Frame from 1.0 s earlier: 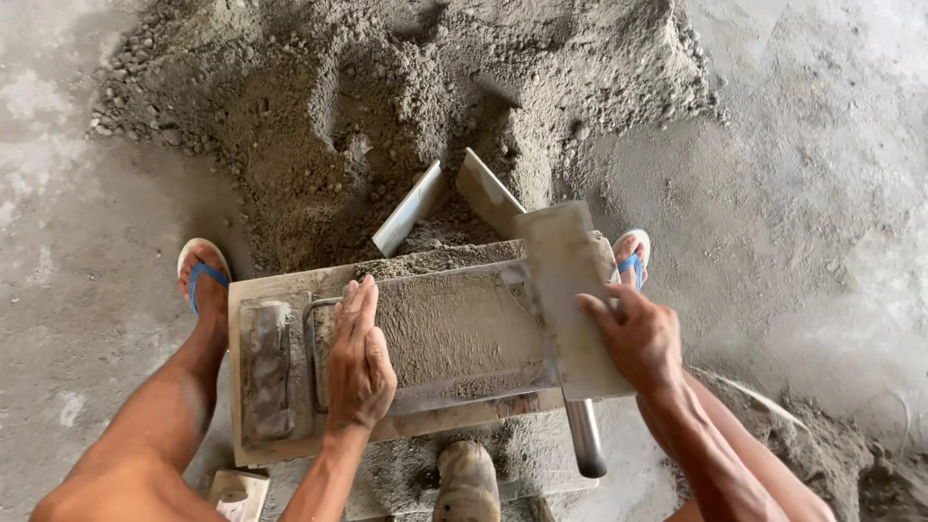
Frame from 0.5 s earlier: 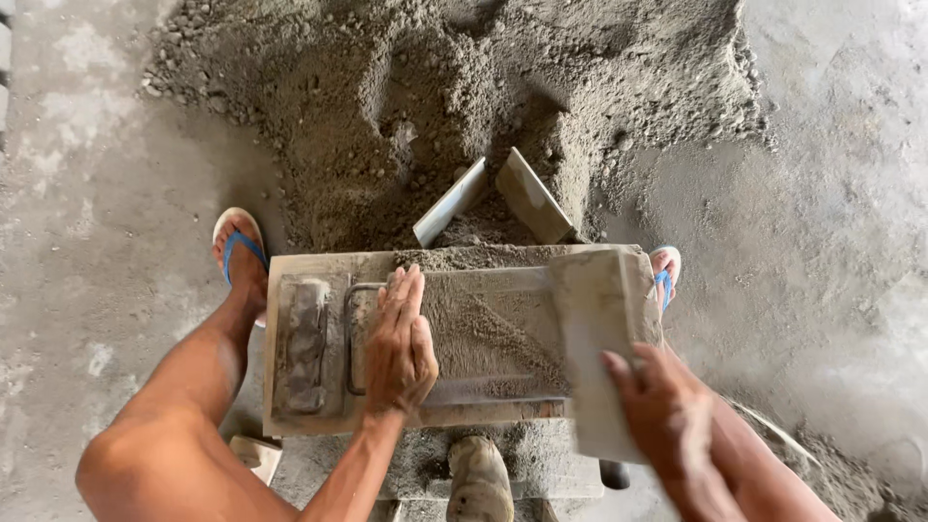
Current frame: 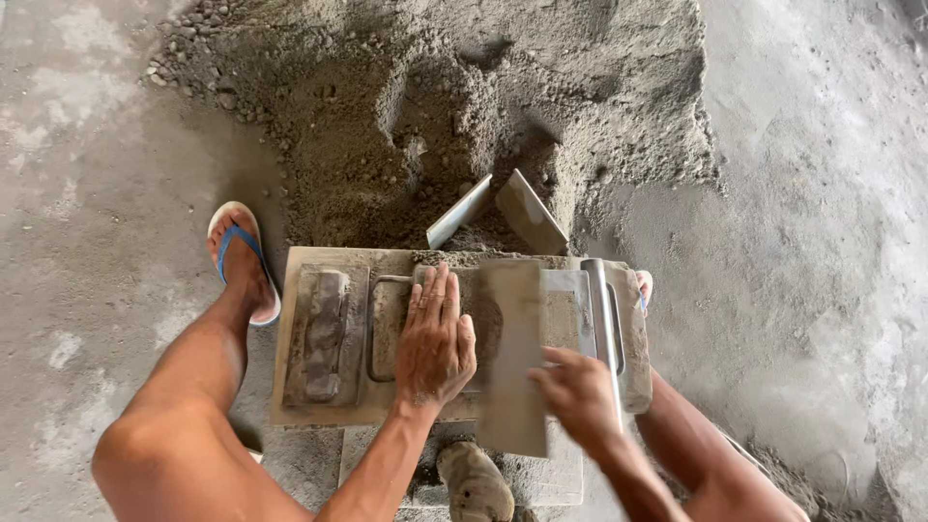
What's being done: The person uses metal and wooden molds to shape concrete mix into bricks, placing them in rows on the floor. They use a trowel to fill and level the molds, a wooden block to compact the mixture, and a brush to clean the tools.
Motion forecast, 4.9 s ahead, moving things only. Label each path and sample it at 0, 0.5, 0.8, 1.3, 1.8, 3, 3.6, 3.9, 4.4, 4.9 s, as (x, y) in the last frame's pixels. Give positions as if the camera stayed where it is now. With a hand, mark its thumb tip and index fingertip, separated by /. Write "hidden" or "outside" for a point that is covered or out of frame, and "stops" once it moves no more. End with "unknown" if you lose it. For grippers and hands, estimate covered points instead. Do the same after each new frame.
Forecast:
flat rectangular metal scraper plate: (512, 355) (577, 324) outside (758, 410) outside hidden hidden hidden hidden hidden
rectangular press lid with block handle: (322, 336) (322, 336) (322, 336) hidden hidden (464, 309) (545, 334) (543, 332) (539, 319) (511, 327)
shiny steel pipe: (603, 341) (603, 341) (603, 341) (603, 341) (603, 341) (629, 370) (616, 368) (622, 382) (693, 339) (614, 352)
left hand: (468, 326)/(454, 281) (511, 266)/(542, 248) (865, 359)/(849, 360) (820, 382)/(787, 381) (798, 393)/(764, 416) (504, 332)/(471, 300) (597, 364)/(571, 319) (593, 361)/(569, 312) (576, 376)/(552, 302) (520, 387)/(506, 300)
right hand: (535, 385)/(542, 361) (591, 361)/(574, 341) outside/(922, 453) (731, 468)/(741, 426) (817, 408)/(806, 438) (664, 368)/(640, 381) (656, 364)/(638, 369) (667, 377)/(664, 358) (728, 344)/(698, 327) (618, 375)/(613, 365)

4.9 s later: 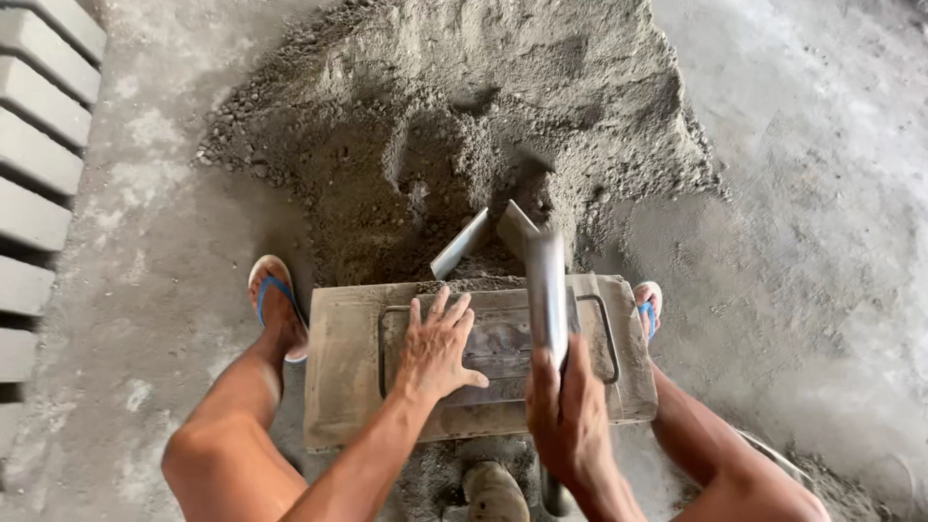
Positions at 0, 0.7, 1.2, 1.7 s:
rectangular press lid with block handle: (483, 345) (503, 342) (510, 342) (503, 346)
shiny steel pipe: (550, 355) (547, 391) (549, 401) (538, 414)
right hand: (541, 373)/(534, 363) (528, 376)/(529, 392) (529, 369)/(524, 390) (526, 379)/(521, 399)

